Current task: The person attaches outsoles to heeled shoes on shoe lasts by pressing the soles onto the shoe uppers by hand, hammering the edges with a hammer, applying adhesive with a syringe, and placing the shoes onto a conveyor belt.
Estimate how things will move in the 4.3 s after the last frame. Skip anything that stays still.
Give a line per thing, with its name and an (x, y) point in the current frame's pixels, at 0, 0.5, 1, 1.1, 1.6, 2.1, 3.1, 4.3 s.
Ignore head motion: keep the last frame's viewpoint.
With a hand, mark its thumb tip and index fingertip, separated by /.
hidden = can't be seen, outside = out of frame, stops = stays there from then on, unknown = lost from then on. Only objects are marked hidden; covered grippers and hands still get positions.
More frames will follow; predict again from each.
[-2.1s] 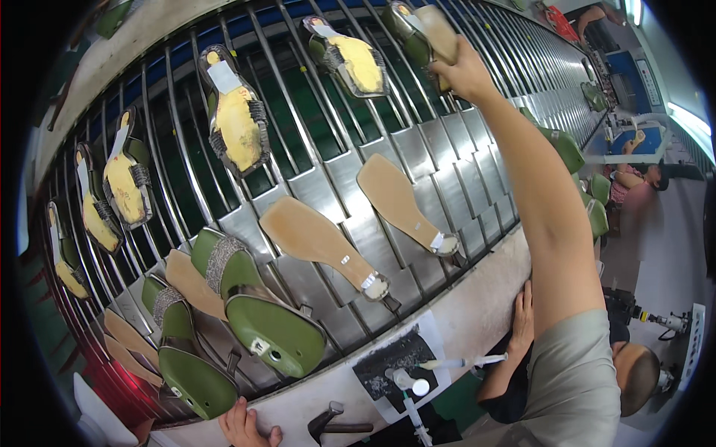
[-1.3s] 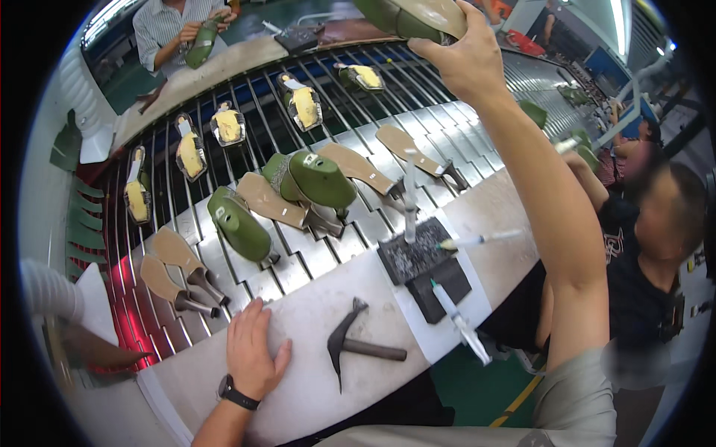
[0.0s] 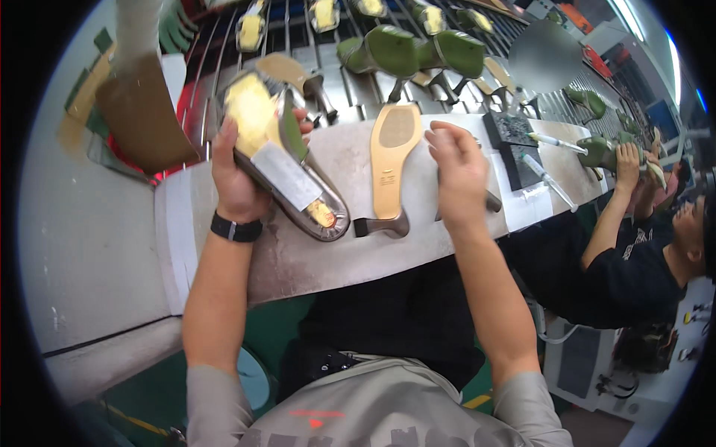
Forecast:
shoe upper on green last: (280, 154) (288, 162) (287, 171) (288, 170) (310, 215) (282, 276) (303, 261) (325, 273)
tan outsole with metallic heel: (390, 168) (391, 166) (418, 203) (425, 246) (444, 280) (367, 307) (383, 315) (414, 237)
left hand: (217, 115)/(282, 96) (210, 119)/(292, 100) (228, 121)/(295, 107) (231, 120)/(297, 105) (262, 161)/(295, 70) (298, 426)/(347, 191) (361, 332)/(381, 180) (275, 91)/(395, 72)
right hand: (435, 127)/(433, 121) (381, 185)/(391, 215) (432, 255)/(433, 251) (462, 314)/(452, 291) (435, 295)/(406, 284) (369, 357)/(335, 335) (385, 352)/(348, 341) (422, 246)/(368, 233)

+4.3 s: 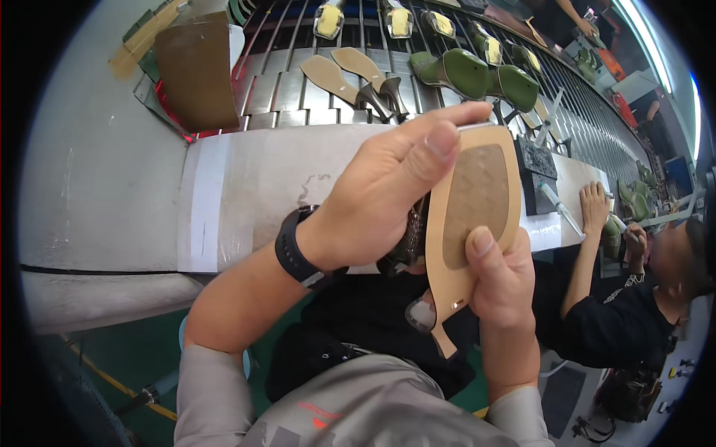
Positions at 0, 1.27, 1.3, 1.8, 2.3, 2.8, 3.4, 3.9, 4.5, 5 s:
shoe upper on green last: (414, 229) (337, 244) (336, 244) (339, 233) (367, 202) (348, 196) (391, 218) (351, 220) (339, 201) (346, 214)
tan outsole with metallic heel: (464, 223) (332, 320) (328, 319) (295, 290) (414, 190) (385, 181) (429, 189) (376, 236) (358, 218) (376, 210)
left hand: (439, 111)/(477, 107) (317, 278)/(307, 233) (312, 262)/(296, 225) (314, 214)/(285, 170) (388, 51)/(413, 48) (380, 47)/(408, 50) (319, 138)/(362, 155) (341, 116)/(387, 161) (320, 116)/(378, 168) (375, 119)/(378, 136)
right hand: (478, 224)/(434, 213) (329, 337)/(356, 339) (325, 336)/(353, 338) (316, 314)/(340, 318) (438, 188)/(400, 216) (396, 181)/(376, 215) (491, 253)/(469, 235) (386, 210)/(386, 162) (373, 222)/(372, 194) (380, 164)/(384, 147)

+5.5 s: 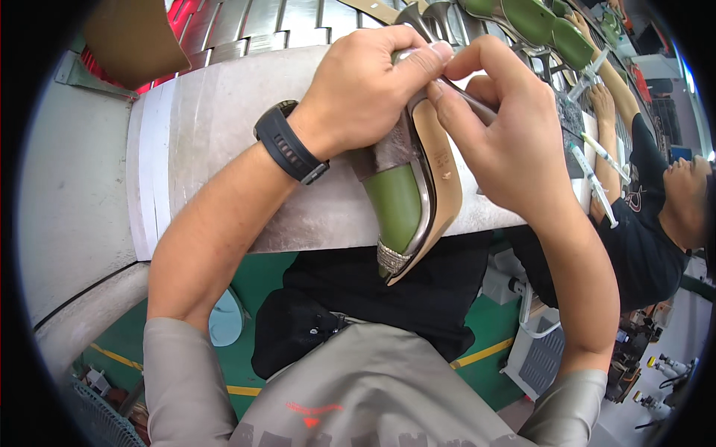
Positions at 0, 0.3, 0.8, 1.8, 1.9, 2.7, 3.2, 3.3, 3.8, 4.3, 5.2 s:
shoe upper on green last: (394, 179) (391, 182) (389, 182) (392, 185) (388, 186) (345, 188) (338, 186) (338, 186) (344, 202) (379, 169) (392, 155)
tan outsole with metallic heel: (440, 173) (438, 176) (439, 178) (435, 166) (432, 167) (354, 227) (341, 237) (342, 239) (359, 285) (390, 213) (416, 168)
dark cobbler's hammer: (580, 169) (580, 169) (580, 169) (580, 169) (580, 169) (580, 169) (580, 169) (580, 169) (580, 169) (580, 169) (511, 172)
left hand: (437, 48)/(430, 65) (443, 59)/(428, 72) (450, 57)/(438, 73) (448, 61)/(438, 69) (449, 62)/(440, 67) (336, 263)/(334, 188) (347, 263)/(339, 204) (347, 263)/(341, 209) (351, 264)/(350, 233) (381, 223)/(382, 143) (411, 183)/(414, 73)
right hand: (439, 87)/(460, 75) (437, 133)/(445, 107) (403, 130)/(411, 121) (413, 164)/(415, 112) (409, 155)/(412, 107) (362, 241)/(362, 158) (362, 239)/(360, 172) (364, 241)/(361, 176) (372, 256)/(370, 190) (412, 201)/(414, 124) (488, 154)/(494, 121)

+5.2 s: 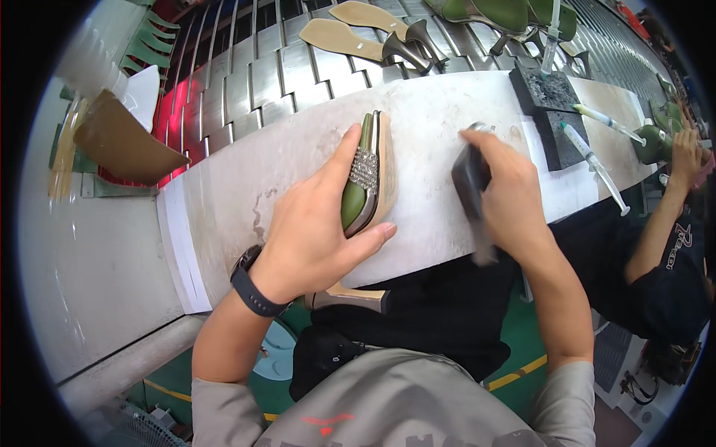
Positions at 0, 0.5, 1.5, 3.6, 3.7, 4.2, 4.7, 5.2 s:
shoe upper on green last: (352, 207) (357, 208) (340, 209) (347, 217) (345, 222) (334, 217) (352, 192) (291, 160)
tan outsole with metallic heel: (378, 212) (379, 221) (361, 220) (354, 245) (351, 248) (346, 238) (372, 190) (319, 168)
dark cobbler's hammer: (472, 190) (457, 105) (396, 312) (368, 339) (357, 336) (378, 313) (451, 197) (444, 105)
left hand: (380, 226)/(353, 124) (372, 238)/(350, 130) (365, 252)/(344, 137) (327, 190)/(338, 182) (323, 189)/(333, 185) (314, 176)/(325, 174) (372, 222)/(342, 130) (326, 173)/(306, 96)
right hand: (468, 171)/(462, 136) (406, 124)/(397, 117) (352, 302)/(351, 264) (335, 316)/(329, 291) (327, 307)/(319, 284) (343, 293)/(334, 266) (397, 201)/(398, 171) (404, 80)/(401, 84)

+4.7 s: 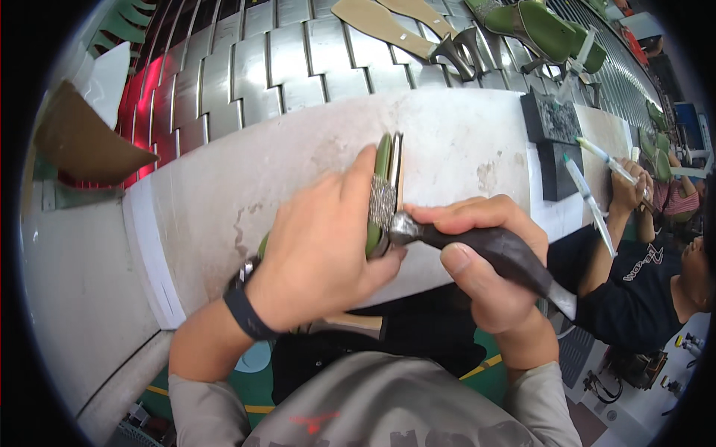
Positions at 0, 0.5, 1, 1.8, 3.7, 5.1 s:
shoe upper on green last: (375, 218) (319, 183) (352, 284) (304, 302) (281, 263) (278, 254)
tan outsole with metallic heel: (396, 218) (352, 196) (455, 287) (347, 284) (324, 254) (305, 248)
dark cobbler's hammer: (492, 251) (474, 138) outside (472, 405) (421, 392) (391, 247)
left hand: (390, 249)/(370, 148) (364, 205)/(339, 104) (463, 295)/(497, 173) (388, 348)/(342, 364) (327, 321)/(330, 329) (311, 285)/(241, 184)
right hand: (441, 248)/(444, 217) (440, 103)/(432, 103) outside/(500, 434) (432, 410)/(428, 384) (379, 388)/(381, 362) (343, 281)/(351, 260)

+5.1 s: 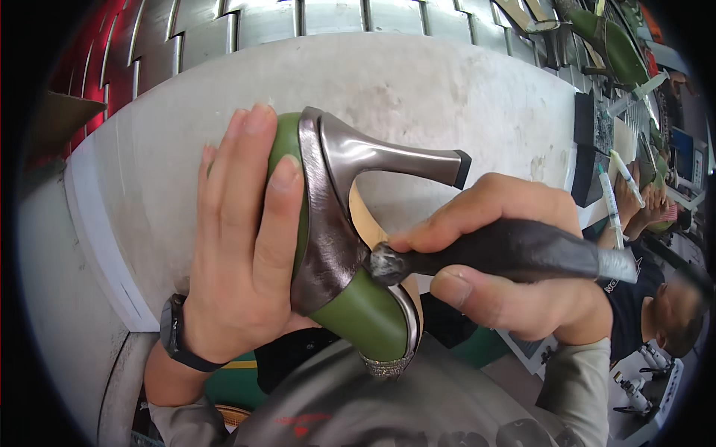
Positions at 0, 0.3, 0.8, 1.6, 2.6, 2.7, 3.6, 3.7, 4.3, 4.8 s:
shoe upper on green last: (330, 240) (328, 250) (320, 250) (312, 247) (313, 249) (324, 254) (302, 254) (301, 252) outside outside
tan outsole with metallic heel: (375, 235) (380, 242) (387, 251) (373, 240) (380, 246) (382, 243) (362, 235) (357, 236) (219, 114) outside
dark cobbler's hammer: (509, 251) (491, 231) (483, 209) (502, 200) (487, 370) (518, 315) (448, 210) (453, 220) (511, 172) (511, 172)
left hand: (352, 274)/(296, 129) (349, 284)/(289, 130) (356, 304)/(300, 135) (335, 281)/(271, 151) (366, 285)/(392, 269) (331, 295)/(371, 213) (304, 279)/(284, 150) (302, 276)/(286, 159) unknown
right hand: (449, 292)/(438, 255) (446, 229)/(428, 166) (550, 144)/(491, 158) (434, 183)/(408, 203) (524, 399)/(491, 367) (541, 340)/(513, 299) (476, 141)/(390, 164) (443, 171)/(393, 193) unknown

